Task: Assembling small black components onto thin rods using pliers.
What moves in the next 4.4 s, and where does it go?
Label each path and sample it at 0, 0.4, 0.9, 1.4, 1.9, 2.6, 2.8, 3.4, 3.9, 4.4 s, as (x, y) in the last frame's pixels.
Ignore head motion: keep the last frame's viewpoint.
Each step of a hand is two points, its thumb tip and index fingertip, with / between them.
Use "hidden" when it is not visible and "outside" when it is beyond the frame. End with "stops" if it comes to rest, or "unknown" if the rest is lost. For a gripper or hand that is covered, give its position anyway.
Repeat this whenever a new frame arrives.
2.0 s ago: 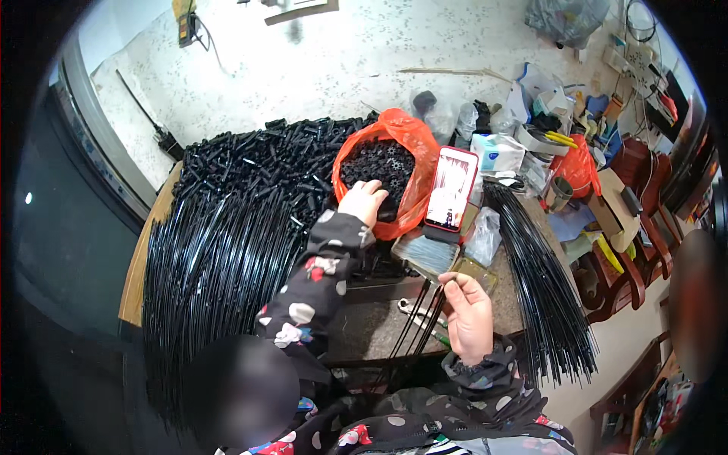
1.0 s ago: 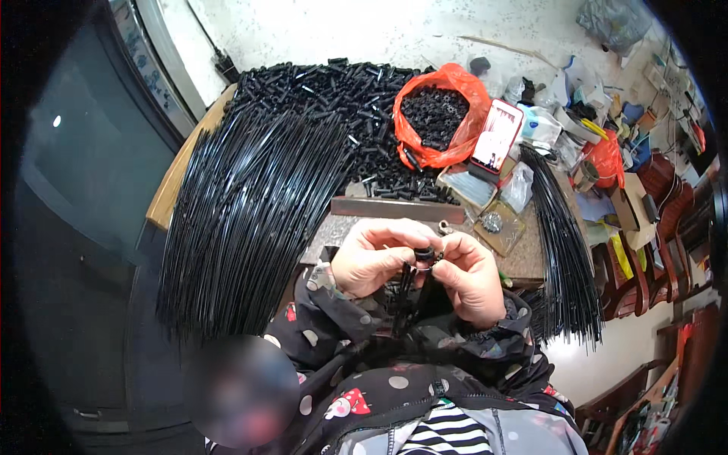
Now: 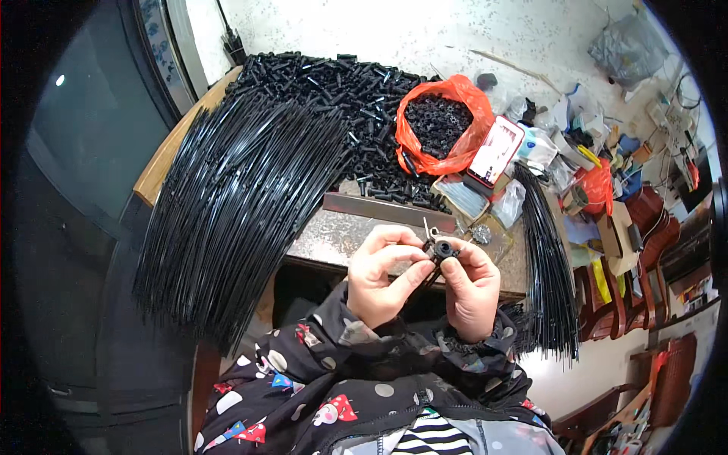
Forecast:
green-handled pliers: (441, 241) (441, 241) (441, 241) (441, 241) (441, 241) (454, 257) (437, 272) (416, 290) (429, 280) (445, 286)
wired bundle of black umbrella ribs: (427, 276) (423, 281) (401, 304) hidden hidden hidden hidden hidden hidden hidden
black plastic notched hub: (442, 249) (429, 261) (406, 273) (394, 273) (403, 273) (368, 250) (389, 253) (368, 248) (347, 243) (367, 234)
short silver wire: (428, 231) (424, 251) (420, 276) (423, 272) (426, 266) (404, 273) (399, 275) hidden hidden hidden
left hand: (427, 267)/(421, 258) (431, 271)/(422, 251) (411, 294)/(421, 267) (388, 280)/(409, 276) (411, 280)/(411, 268) (394, 253)/(397, 257) (402, 250)/(422, 242) (343, 227)/(374, 211) (376, 235)/(391, 212) (417, 283)/(398, 207)
right hand: (443, 262)/(442, 242) (431, 275)/(432, 255) (402, 288)/(425, 261) (412, 293)/(442, 232) (431, 282)/(451, 230) (461, 297)/(463, 268) (443, 303)/(442, 285) (455, 339)/(453, 318) (461, 300)/(461, 270) (466, 306)/(466, 271)

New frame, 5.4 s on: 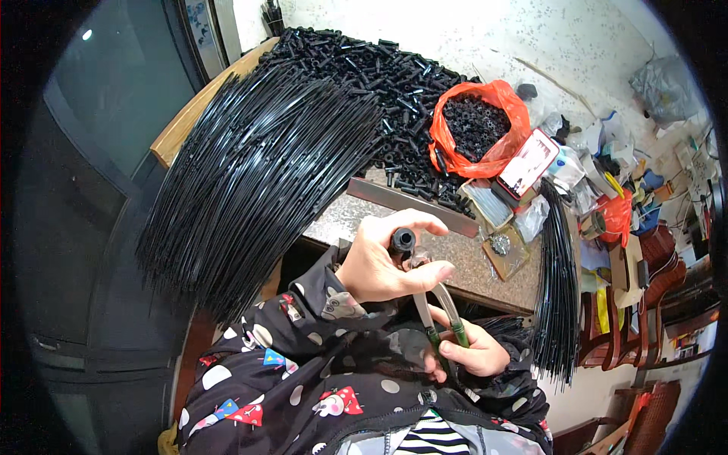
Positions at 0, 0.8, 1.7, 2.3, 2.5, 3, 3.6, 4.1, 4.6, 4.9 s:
green-handled pliers: (437, 309) (496, 230) (547, 229) (483, 224) (489, 220) (536, 221) (542, 253) (548, 268) (546, 306) (530, 230)
black plastic notched hub: (403, 240) (406, 244) (432, 272) (384, 263) (390, 258) (406, 265) (450, 273) (437, 282) (439, 281) (426, 283)
left hand: (440, 274)/(442, 232) (448, 264)/(437, 217) (460, 298)/(470, 262) (426, 285)/(428, 246) (428, 279)/(431, 243) (439, 292)/(447, 259) (482, 301)/(477, 241) (472, 308)/(462, 242) (470, 307)/(453, 235) (455, 316)/(464, 235)
right hand: (442, 349)/(419, 313) (502, 258)/(509, 247) (520, 237)/(524, 240) (493, 254)/(499, 240) (497, 254)/(503, 239) (514, 242)/(522, 242) (468, 281)/(481, 273) (459, 290)/(475, 279) (454, 294)/(470, 284) (450, 282)/(474, 259)

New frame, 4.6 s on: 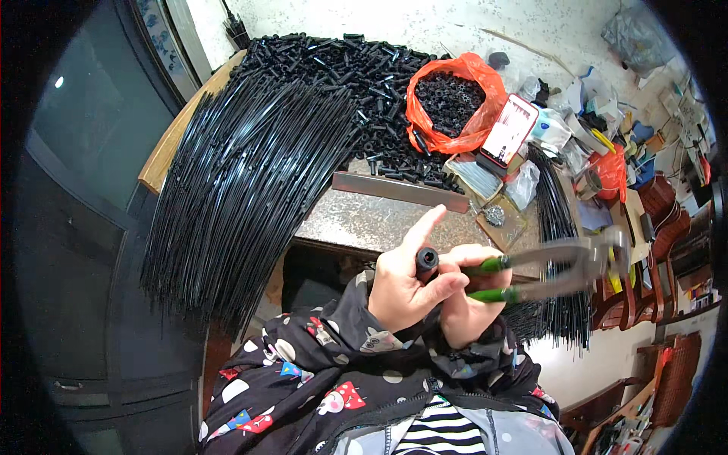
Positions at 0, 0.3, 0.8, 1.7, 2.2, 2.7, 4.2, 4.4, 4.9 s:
green-handled pliers: (539, 271) (510, 193) (418, 289) (431, 286) (416, 291) (415, 294) (427, 237) stops
black plastic notched hub: (427, 260) (413, 264) (356, 231) (374, 241) (351, 246) (350, 245) (188, 205) hidden hidden
left hand: (463, 282)/(434, 212) (448, 293)/(446, 210) (409, 266)/(400, 215) (412, 253)/(394, 234) (403, 250)/(390, 228) (415, 256)/(385, 223) (175, 212)/(209, 204) (263, 150)/(283, 70) (366, 201)/(364, 195)
right hand: (442, 270)/(459, 258) (437, 259)/(459, 233) (431, 323)/(423, 317) (468, 322)/(441, 277) (419, 323)/(411, 281) (424, 325)/(413, 285) (406, 287)/(411, 241) (481, 287)/(494, 240) (561, 261)/(575, 251)

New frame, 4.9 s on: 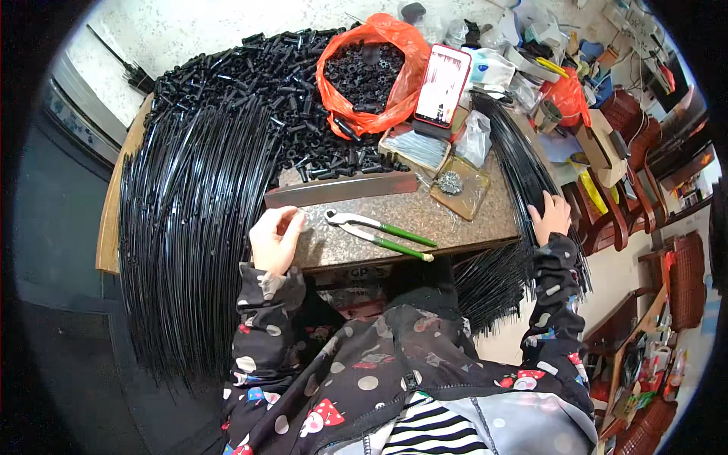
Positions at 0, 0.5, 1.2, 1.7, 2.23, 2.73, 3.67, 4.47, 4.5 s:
green-handled pliers: (379, 233) (379, 233) (379, 233) (379, 233) (347, 281) (396, 266) (435, 224) stops
left hand: (300, 217)/(296, 211) (285, 229)/(284, 227) (282, 230)/(279, 229) (351, 254)/(342, 232) (364, 290)/(372, 275) (398, 289)/(410, 267) (150, 242)/(141, 237) (144, 250)/(135, 247) (144, 249)/(135, 245)
right hand: (534, 208)/(547, 192) (432, 209)/(430, 201) (445, 176)/(447, 172) (406, 224)/(403, 192) (412, 237)/(406, 207) (403, 226)/(372, 234) (476, 197)/(479, 190) (470, 180)/(471, 176) (467, 179)/(467, 173)

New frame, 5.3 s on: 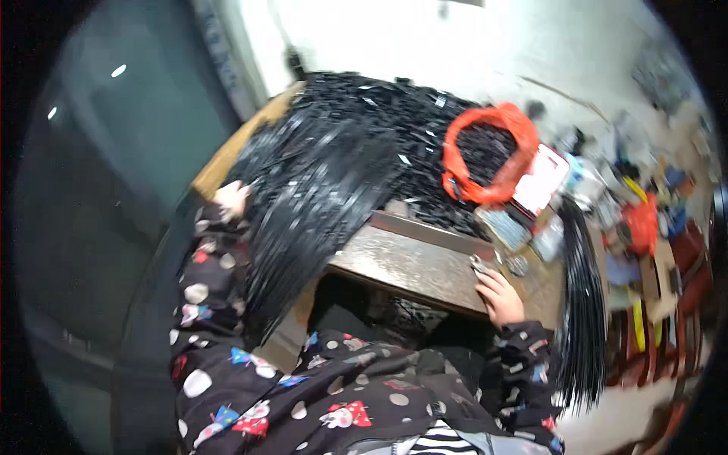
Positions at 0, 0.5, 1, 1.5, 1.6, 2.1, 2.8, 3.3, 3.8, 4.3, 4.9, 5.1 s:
bundle of thin black umbrella ribs: (253, 182) (217, 147) (370, 100) (435, 166) (434, 165) (477, 188) (460, 213) (437, 190) (434, 177) (453, 204) (457, 211) (456, 212)
few thin black umbrella ribs: hidden hidden hidden hidden hidden hidden (259, 141) (422, 185) hidden hidden hidden hidden
single thin black umbrella rib: hidden hidden hidden hidden hidden hidden hidden hidden hidden (422, 176) (301, 77) hidden
left hand: (251, 195)/(244, 191) (208, 145)/(210, 160) (384, 108)/(390, 112) (457, 176)/(450, 164) (446, 177)/(444, 165) (270, 218)/(260, 214) (246, 181)/(239, 181) (452, 203)/(456, 211) (445, 195)/(455, 185) (438, 212)/(445, 227) (293, 98)/(299, 116) (255, 175)/(252, 175)
right hand: (486, 298)/(479, 288) (490, 292)/(482, 284) (494, 297)/(488, 288) (429, 276)/(464, 234) (411, 292)/(423, 252) (468, 266)/(461, 255) (453, 275)/(457, 252) (436, 248)/(446, 223) (408, 296)/(414, 272) (439, 287)/(432, 289) stops

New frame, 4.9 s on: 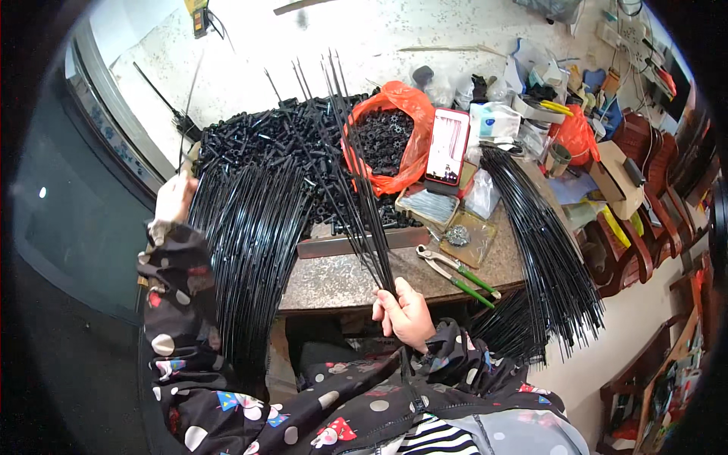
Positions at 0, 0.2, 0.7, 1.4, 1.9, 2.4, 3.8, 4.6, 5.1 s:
bundle of thin black umbrella ribs: (366, 216) (366, 217) (359, 217) (383, 263) (381, 278) (377, 277) (351, 260) (344, 257) (342, 269)
left hand: (183, 171)/(195, 185) (184, 253)/(182, 254) (363, 228)/(376, 219) (395, 306)/(399, 289) (383, 324)/(405, 315) (388, 325)/(399, 312) (370, 306)/(380, 293) (370, 275)/(377, 262) (374, 285)/(380, 271)
right hand: (381, 294)/(376, 295) (382, 297)/(379, 299) (379, 290)/(376, 292) (404, 187)/(398, 194) (405, 233)/(398, 242) (384, 240)/(386, 243) (433, 211)/(436, 207) (402, 275)/(385, 256) (405, 287)/(388, 269)

